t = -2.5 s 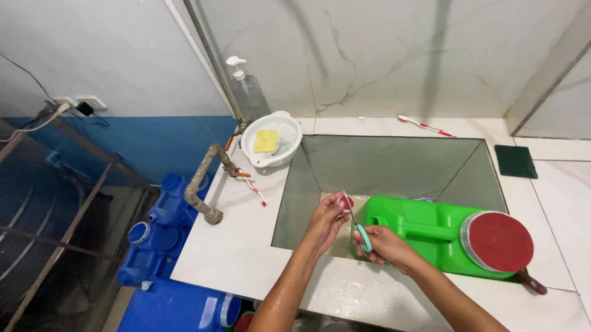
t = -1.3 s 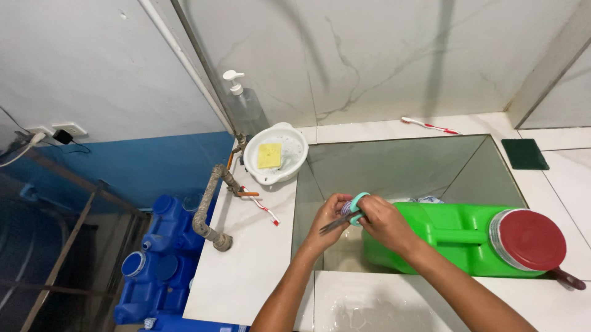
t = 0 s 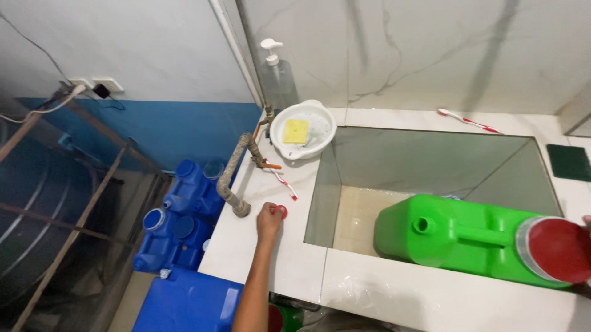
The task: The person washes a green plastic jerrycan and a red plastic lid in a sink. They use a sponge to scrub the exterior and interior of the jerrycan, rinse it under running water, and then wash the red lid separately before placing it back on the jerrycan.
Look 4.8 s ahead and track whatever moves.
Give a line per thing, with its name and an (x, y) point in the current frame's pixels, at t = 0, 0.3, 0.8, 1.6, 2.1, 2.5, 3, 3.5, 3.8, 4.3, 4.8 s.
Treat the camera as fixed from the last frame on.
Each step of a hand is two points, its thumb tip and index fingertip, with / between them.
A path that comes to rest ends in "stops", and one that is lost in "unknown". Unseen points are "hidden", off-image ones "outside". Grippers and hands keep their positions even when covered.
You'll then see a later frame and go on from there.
green plastic jerrycan: (462, 238) (422, 232) (360, 227) (364, 229) (360, 223) (362, 228) (380, 232) stops
large red lid: (560, 250) (475, 235) (410, 231) (415, 235) (413, 231) (408, 232) (419, 214) (471, 187) (507, 202) (536, 216) (559, 201)
teal-handled scissors: hidden (520, 213) (422, 197) (468, 241) (436, 166) (451, 212) (435, 173) (570, 228) outside outside outside
white printed plastic lid seal: (523, 245) (443, 230) hidden hidden hidden hidden (380, 219) (434, 163) (454, 175) (474, 194) (469, 201)
left hand: (282, 209)/(275, 207) (365, 194)/(367, 189) (391, 228)/(385, 213) (413, 219)/(400, 201) (399, 226)/(387, 227) (397, 234)/(386, 217) (398, 222)/(392, 214) (459, 180)/(452, 165) (493, 189)/(488, 174) (534, 208)/(530, 190) (541, 210)/(536, 193)
right hand: (556, 214)/(568, 213) (511, 218)/(515, 212) (403, 198)/(404, 198) (444, 233)/(444, 220) (416, 166)/(407, 166) (420, 212)/(422, 202) (406, 182)/(400, 183) (510, 220)/(488, 234) (524, 227)/(501, 247) (554, 218)/(564, 201) (544, 187)/(550, 177)

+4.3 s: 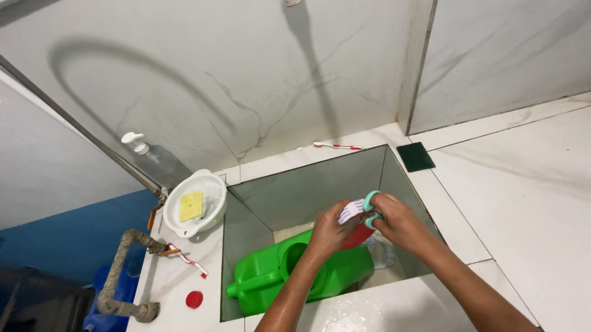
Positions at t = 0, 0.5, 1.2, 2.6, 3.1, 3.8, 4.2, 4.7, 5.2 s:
green plastic jerrycan: (297, 272) (297, 272) (297, 272) (297, 272) (297, 272) (297, 272) (297, 272) (301, 266) (326, 240)
large red lid: (356, 228) (364, 211) (265, 189) (250, 223) (251, 210) (234, 221) (208, 255) (185, 298) (185, 298)
teal-handled scissors: (369, 210) (376, 184) (418, 166) (425, 176) stops
yellow sponge: (191, 206) (191, 206) (191, 206) (244, 206) (265, 194) (235, 208) (228, 204) (206, 202) (314, 199)
white printed plastic lid seal: (351, 210) (352, 216) (389, 253) hidden hidden hidden hidden hidden hidden
left hand: (359, 219)/(354, 204) (365, 219)/(359, 205) (262, 198)/(250, 189) (224, 212)/(247, 203) (219, 204)/(237, 197) (207, 210)/(231, 202) (201, 246)/(190, 229) (256, 287)/(249, 265) (307, 235)/(295, 233)
right hand: (373, 222)/(371, 208) (376, 193)/(377, 184) (418, 173)/(434, 165) (247, 210)/(246, 196) (249, 191)/(257, 191) (234, 218)/(233, 213) (216, 201)/(218, 199) (212, 205)/(209, 199) (311, 208)/(314, 202)

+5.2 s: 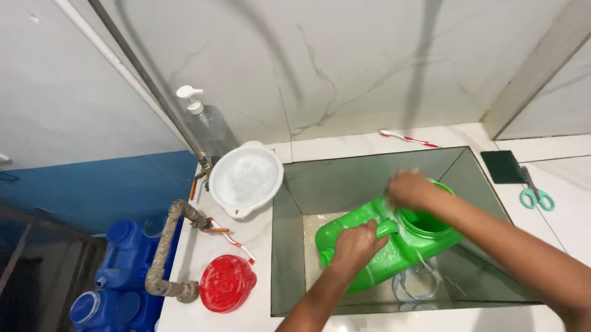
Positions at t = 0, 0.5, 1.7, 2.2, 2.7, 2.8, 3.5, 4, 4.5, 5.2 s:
green plastic jerrycan: (388, 242) (392, 220) (350, 228) (351, 225) (359, 224) (372, 219) (394, 230) (403, 231) (388, 224) (376, 218)
yellow sponge: (392, 196) (399, 154) (372, 252) (370, 262) (374, 248) (360, 213) (387, 173) (387, 184) (352, 187) (361, 189)
left hand: (388, 241)/(370, 234) (377, 213)/(361, 211) (296, 228)/(290, 238) (298, 226)/(292, 237) (306, 220)/(302, 230) (323, 216)/(320, 226) (368, 199)/(351, 189) (377, 212)/(361, 200) (363, 228)/(351, 212) (323, 200)/(315, 201)
right hand: (391, 208)/(393, 201) (406, 161)/(402, 159) (370, 249)/(365, 238) (366, 257)/(367, 242) (379, 242)/(383, 237) (371, 225)/(372, 214) (396, 186)/(396, 177) (392, 177)/(393, 179) (377, 182)/(370, 178) (365, 202)/(368, 191)

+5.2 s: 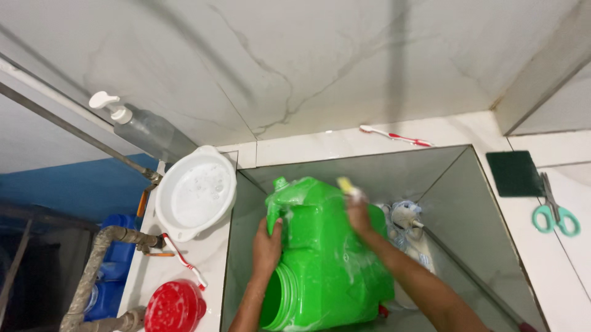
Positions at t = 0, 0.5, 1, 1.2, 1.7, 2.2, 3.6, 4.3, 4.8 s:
green plastic jerrycan: (323, 258) (331, 268) (351, 278) (353, 279) (340, 282) (335, 280) (341, 269) (322, 278) (319, 270)
yellow sponge: (348, 188) (325, 232) (365, 234) (378, 191) (388, 194) (393, 221) (184, 204) stops
orange tap lever: (143, 204) (143, 204) (143, 204) (143, 204) (143, 204) (143, 204) (142, 200) (125, 204) (125, 204)
left hand: (278, 221)/(273, 218) (322, 224)/(309, 211) (313, 224)/(297, 207) (335, 260)/(310, 247) (304, 280)/(294, 269) (280, 299)/(272, 285) (155, 194)/(148, 201) (306, 260)/(295, 244) (282, 249)/(269, 243)
right hand: (344, 211)/(349, 196) (326, 248)/(328, 235) (370, 261)/(360, 226) (388, 201)/(381, 189) (385, 209)/(381, 201) (383, 234)/(382, 229) (354, 235)/(346, 209) (309, 202)/(308, 195) (305, 174)/(301, 179)

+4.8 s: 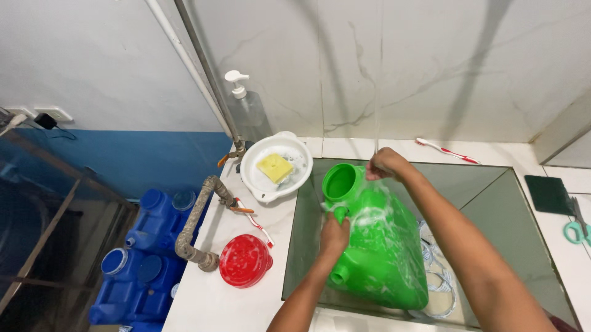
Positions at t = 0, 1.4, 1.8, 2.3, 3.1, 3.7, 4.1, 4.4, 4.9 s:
green plastic jerrycan: (377, 240) (388, 232) (414, 224) (424, 228) (404, 221) (377, 238) (386, 241) (388, 232) (406, 227)
red and white toothbrush: (447, 151) (447, 151) (447, 151) (447, 151) (447, 151) (447, 151) (447, 151) (437, 149) (448, 212)
left hand: (347, 219)/(334, 214) (363, 205)/(353, 193) (410, 196)/(404, 181) (422, 200)/(422, 183) (391, 183)/(385, 164) (345, 207)/(339, 216) (361, 216)/(347, 214) (362, 207)/(347, 210) (405, 205)/(385, 202)
right hand: (372, 163)/(369, 167) (371, 160)/(370, 167) (371, 152)/(367, 159) (370, 150)/(366, 156) (371, 151)/(365, 156) (371, 165)/(369, 171) (370, 160)/(367, 165) (443, 155)/(443, 152) (473, 238)/(452, 209)

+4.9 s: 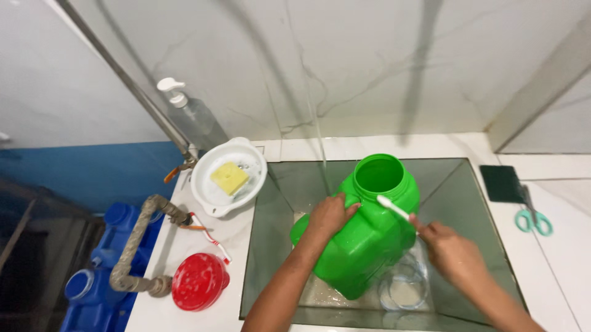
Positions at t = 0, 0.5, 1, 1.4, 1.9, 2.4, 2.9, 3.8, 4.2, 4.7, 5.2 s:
green plastic jerrycan: (362, 231) (391, 235) (385, 243) (380, 242) (362, 233) (343, 231) (340, 238) (351, 248) (344, 246) (356, 241) (355, 251)
red and white toothbrush: (403, 213) (419, 231) (401, 221) (448, 209) (388, 214) (371, 142) (377, 149) stops
left hand: (360, 208)/(342, 205) (400, 227)/(384, 217) (397, 228)/(379, 222) (385, 233)/(368, 227) (364, 221)/(349, 221) (319, 211)/(306, 217) (313, 215)/(301, 218) (325, 241)/(326, 221) (306, 230)/(293, 228) (337, 208)/(327, 193) (316, 236)/(322, 235)
right hand: (428, 239)/(407, 209) (432, 272)/(427, 236) (417, 260)/(413, 232) (454, 238)/(449, 216) (413, 232)/(395, 213) (365, 146)/(359, 134) (325, 163)/(321, 170) (330, 168)/(328, 175) (327, 168)/(327, 175) (321, 158)/(319, 165) (330, 231)/(322, 205)

